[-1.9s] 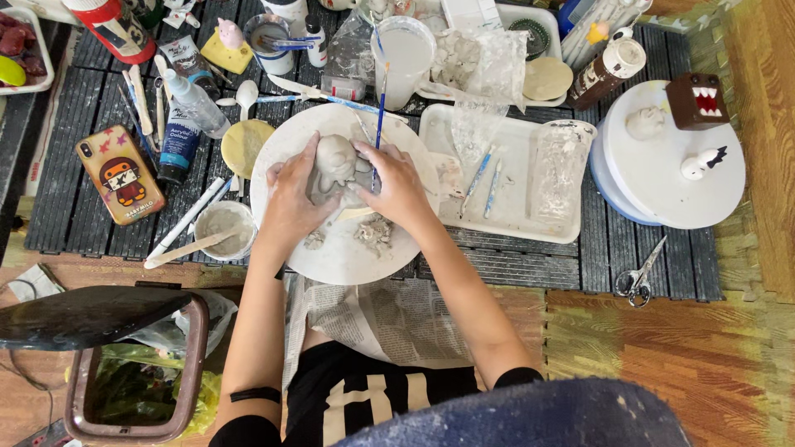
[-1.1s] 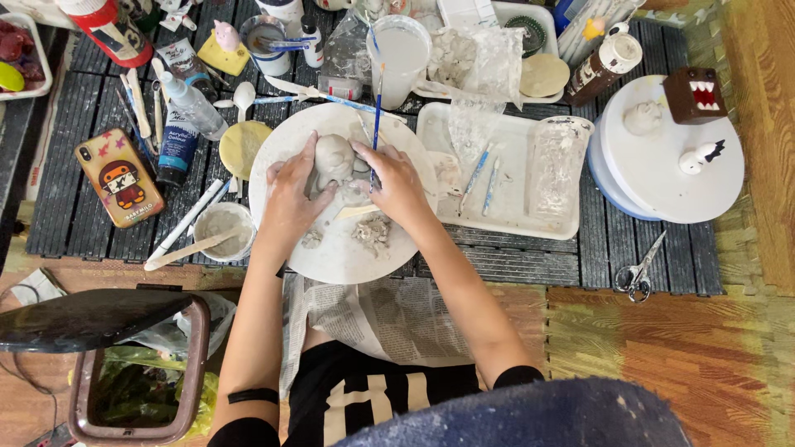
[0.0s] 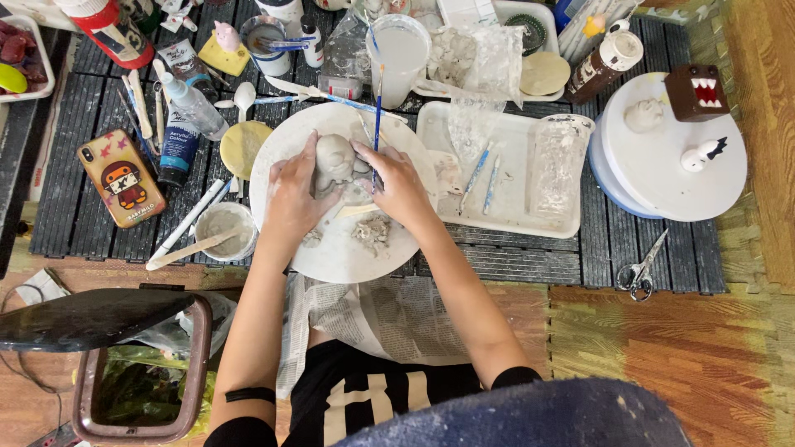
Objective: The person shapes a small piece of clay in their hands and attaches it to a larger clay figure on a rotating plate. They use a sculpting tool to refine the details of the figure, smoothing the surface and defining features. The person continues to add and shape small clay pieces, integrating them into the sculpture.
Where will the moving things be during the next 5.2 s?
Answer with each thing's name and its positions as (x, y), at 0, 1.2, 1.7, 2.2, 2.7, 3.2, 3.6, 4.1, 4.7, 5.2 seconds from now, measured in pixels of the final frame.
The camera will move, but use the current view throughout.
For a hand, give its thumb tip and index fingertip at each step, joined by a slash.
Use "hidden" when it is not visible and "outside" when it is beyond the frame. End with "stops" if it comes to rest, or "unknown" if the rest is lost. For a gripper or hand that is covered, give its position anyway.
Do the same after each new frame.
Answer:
dark blue paintbrush: (378, 124) (379, 211) (387, 201) (379, 195) (395, 191) (401, 192) (412, 197) (413, 199) (429, 182) (401, 198)
left hand: (342, 193)/(313, 132) (344, 200)/(303, 138) (345, 196)/(303, 137) (345, 195)/(306, 135) (341, 199)/(315, 130) (343, 189)/(325, 123) (350, 189)/(325, 121) (350, 194)/(327, 121) (342, 186)/(322, 121) (338, 190)/(319, 120)
right hand: (363, 183)/(354, 142) (374, 217)/(376, 211) (387, 201)/(386, 203) (373, 198)/(375, 192) (398, 190)/(398, 185) (404, 192)/(400, 190) (417, 196)/(412, 194) (423, 196)/(414, 197) (459, 183)/(445, 186) (418, 197)/(412, 196)

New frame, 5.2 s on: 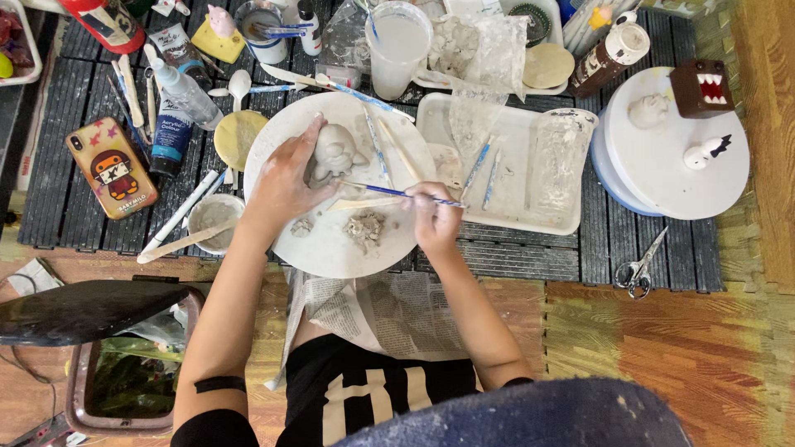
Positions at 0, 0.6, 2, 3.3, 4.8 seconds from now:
dark blue paintbrush: (402, 194) (404, 187) (393, 170) (396, 198) (396, 198)
small piece of grey clay: (302, 226) (302, 226) (302, 226) (302, 226) (348, 288)
left hand: (338, 185)/(320, 114) (340, 183)/(320, 115) (300, 203)/(294, 188) (314, 250)/(294, 224) (346, 284)/(347, 271)
right hand: (420, 193)/(413, 192) (418, 183)/(409, 184) (398, 228)/(406, 198) (381, 246)/(382, 230) (358, 278)/(355, 270)

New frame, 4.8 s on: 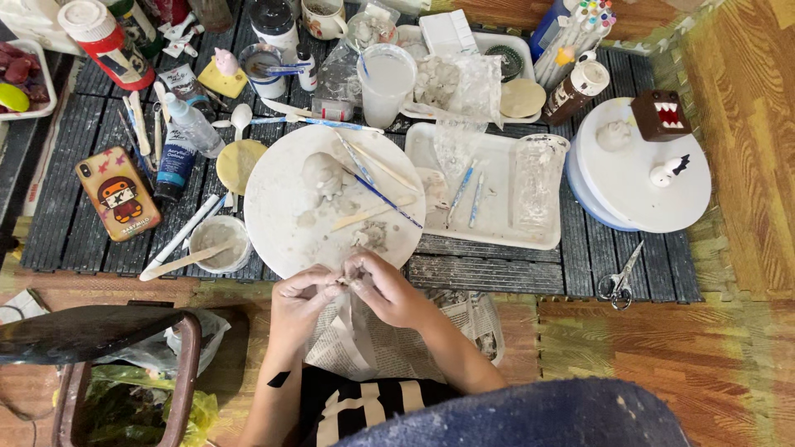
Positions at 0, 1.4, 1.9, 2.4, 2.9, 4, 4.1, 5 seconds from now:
small piece of grey clay: (343, 281) (365, 278) (358, 275) (384, 274) (388, 255) (374, 262) stops
left hand: (340, 289)/(340, 277) (366, 284)/(361, 264) (355, 281)/(350, 272) (322, 262)/(312, 258) (309, 262)/(300, 246) (326, 251)/(345, 230) (319, 250)/(354, 226) (363, 272)/(361, 259)
right hand: (352, 282)/(348, 273) (372, 272)/(369, 268) (370, 285)/(370, 271) (383, 275)/(385, 265) (395, 262)/(396, 249) (379, 272)/(390, 233) (371, 274)/(377, 249) (380, 265)/(381, 248)

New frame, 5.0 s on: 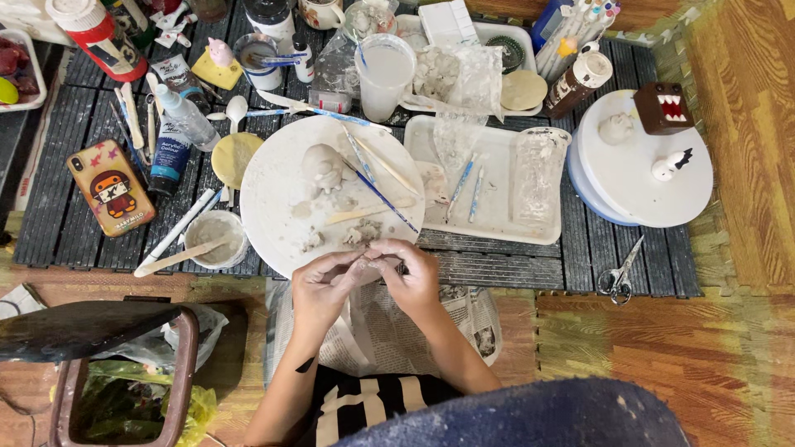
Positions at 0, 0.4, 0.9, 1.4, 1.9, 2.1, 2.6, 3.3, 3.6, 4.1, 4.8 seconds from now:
small piece of grey clay: (366, 258) (364, 254) (363, 256) (366, 262) (323, 238) (319, 234) (338, 258) (358, 245) (357, 244) (355, 242) (353, 238)
left hand: (359, 267)/(358, 255) (355, 271)/(354, 255) (357, 269)/(353, 251) (362, 269)/(354, 254) (292, 258)/(274, 254) (281, 254)/(272, 251) (342, 264)/(333, 245) (324, 210)/(364, 194) (314, 232)/(336, 181) (316, 279)/(334, 186) (305, 207)/(356, 175)
right hand: (377, 260)/(378, 243) (377, 260)/(382, 241) (373, 263)/(373, 245) (371, 264)/(378, 246) (322, 246)/(317, 230) (325, 244)/(316, 223) (345, 268)/(337, 254) (366, 240)/(368, 193) (340, 300)/(323, 209) (397, 221)/(394, 148) (361, 253)/(355, 232)

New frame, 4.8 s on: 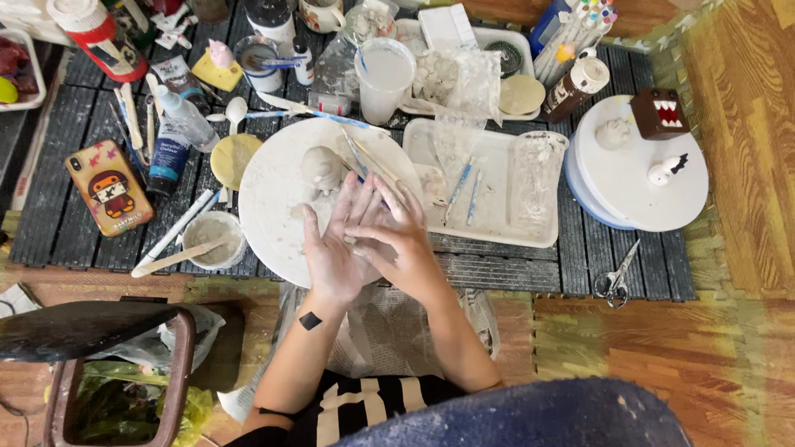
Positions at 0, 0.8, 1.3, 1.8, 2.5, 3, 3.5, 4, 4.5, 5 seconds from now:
small piece of grey clay: (350, 238) (377, 266) (376, 260) (380, 262) (377, 260) (378, 259) (362, 273) (354, 263) hidden hidden
left hand: (302, 207)/(354, 175) (378, 274)/(375, 259) (375, 267)/(371, 251) (381, 272)/(377, 254) (376, 270)/(371, 255) (325, 252)/(324, 233) (302, 240)/(340, 215) (309, 240)/(347, 219) (295, 236)/(337, 207) (296, 276)/(332, 201)
right hand: (358, 254)/(352, 233) (388, 271)/(385, 263) (386, 271)/(385, 260) (386, 262)/(387, 255) (382, 262)/(384, 256) (381, 260)/(380, 255) (365, 276)/(370, 266) (371, 262)/(363, 259) (334, 281)/(321, 267) (299, 275)/(303, 218)

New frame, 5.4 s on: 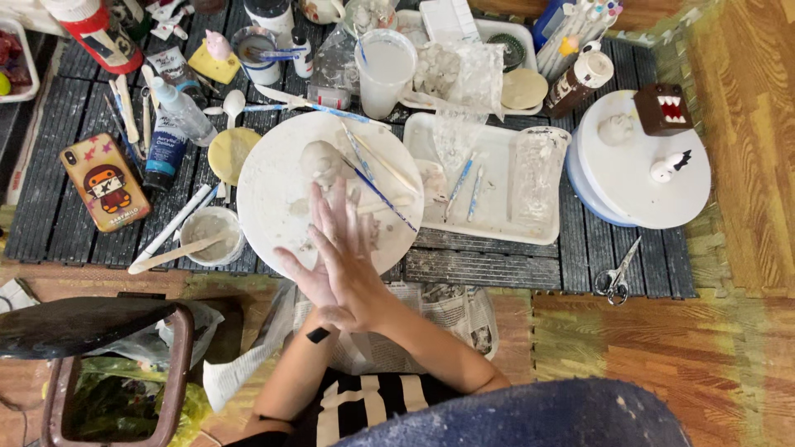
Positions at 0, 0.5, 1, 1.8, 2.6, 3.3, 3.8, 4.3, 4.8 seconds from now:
small piece of grey clay: hidden hidden (348, 250) (375, 254) (378, 252) (383, 271) (391, 275) (387, 273) (380, 262)
left hand: (294, 256)/(337, 184) (278, 217)/(331, 177) (268, 232)/(317, 196) (320, 242)/(343, 226) (377, 268)/(375, 247) (374, 294)/(377, 277) (383, 294)/(383, 274) (381, 290)/(381, 271) (377, 275)/(374, 255)
right hand: (312, 308)/(319, 224) (335, 234)/(342, 218) (349, 254)/(357, 244) (382, 247)/(375, 248) (379, 254)/(367, 250) (383, 286)/(374, 276) (389, 278)/(385, 272) (389, 280)/(380, 272) (384, 271)/(387, 254)

